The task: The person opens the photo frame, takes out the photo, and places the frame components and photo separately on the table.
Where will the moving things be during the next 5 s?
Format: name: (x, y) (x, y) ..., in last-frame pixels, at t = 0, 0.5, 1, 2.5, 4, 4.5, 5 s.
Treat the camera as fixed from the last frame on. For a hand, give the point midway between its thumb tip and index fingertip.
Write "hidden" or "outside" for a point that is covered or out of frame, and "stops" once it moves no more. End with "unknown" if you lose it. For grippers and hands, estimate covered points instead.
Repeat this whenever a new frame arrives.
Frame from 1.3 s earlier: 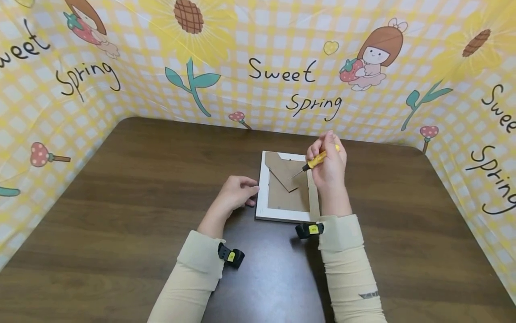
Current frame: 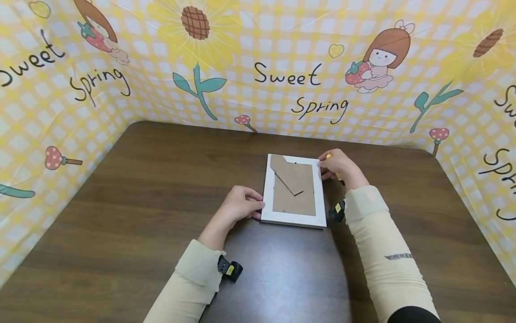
yellow-handled screwdriver: (337, 173) (337, 175) (345, 181) (353, 190) (353, 178) (331, 162) (329, 166)
left hand: (256, 203) (255, 201) (254, 196) (252, 184) (241, 180) (244, 189) (246, 188)
right hand: (309, 163) (310, 165) (315, 169) (322, 178) (332, 173) (313, 163) (313, 167)

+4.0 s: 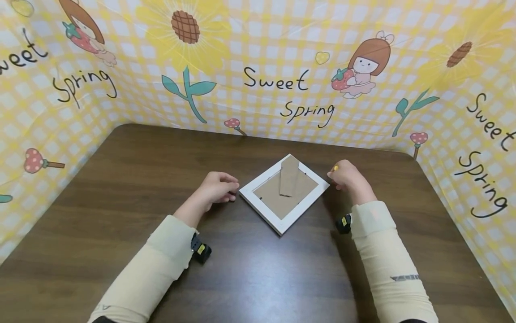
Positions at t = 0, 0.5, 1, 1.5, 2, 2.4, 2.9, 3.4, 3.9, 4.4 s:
yellow-handled screwdriver: (339, 179) (319, 165) (317, 168) (318, 171) (323, 176) (324, 180) (325, 182) (325, 185) (325, 192) (325, 194)
left hand: (231, 183) (233, 192) (236, 191) (236, 188) (237, 185) (238, 180) (239, 175) (239, 172) stops
right hand: (319, 175) (302, 165) (302, 169) (305, 173) (308, 178) (312, 180) (313, 182) (313, 185) (312, 189) (313, 192)

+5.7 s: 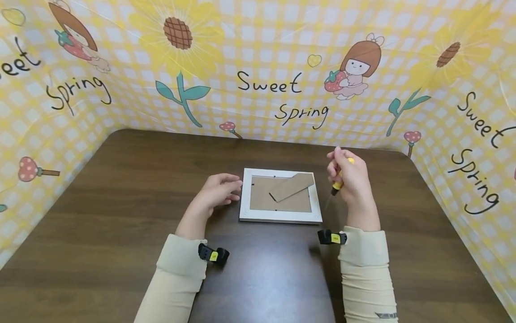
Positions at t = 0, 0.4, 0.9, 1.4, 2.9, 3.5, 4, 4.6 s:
yellow-handled screwdriver: (338, 185) (310, 170) (286, 176) (281, 179) (277, 180) (271, 176) (265, 172) (255, 171)
left hand: (232, 181) (231, 187) (234, 191) stops
right hand: (321, 153) (325, 151) (299, 163) (291, 165) (288, 167) (276, 163) (264, 159) (249, 157)

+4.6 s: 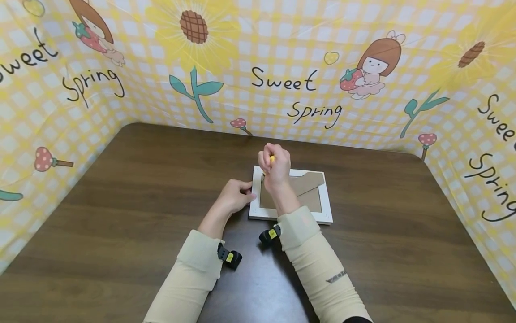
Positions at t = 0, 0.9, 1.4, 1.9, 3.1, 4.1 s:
yellow-handled screwdriver: (268, 169) (277, 168) (263, 164) (258, 163) (278, 170) (328, 155)
right hand: (262, 154) (282, 153) (258, 149) (250, 149) (283, 155) (332, 141)

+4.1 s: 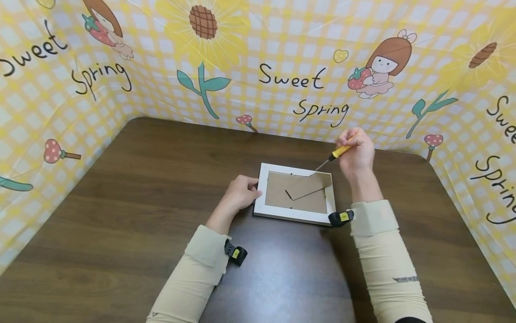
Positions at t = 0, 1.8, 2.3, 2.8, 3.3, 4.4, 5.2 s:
yellow-handled screwdriver: (335, 154) hidden (417, 199) stops
left hand: (252, 186) (252, 186) (251, 187) (245, 188) (243, 198) (247, 197) (246, 193)

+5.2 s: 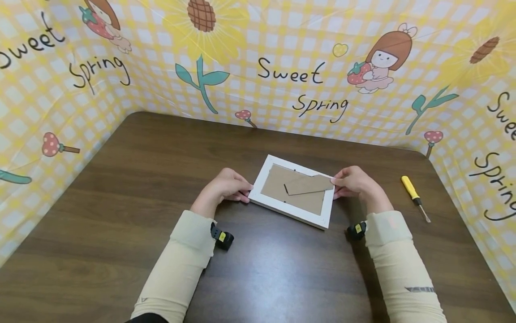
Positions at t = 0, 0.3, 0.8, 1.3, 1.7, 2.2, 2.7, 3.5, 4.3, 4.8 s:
left hand: (244, 189) (244, 188) (243, 184) (244, 183) (244, 182) (245, 180) (245, 178) (242, 172) (239, 182) (249, 187)
right hand: (321, 181) (321, 183) (322, 186) (324, 191) (326, 193) (326, 195) (326, 196) (324, 203) (326, 182) (309, 177)

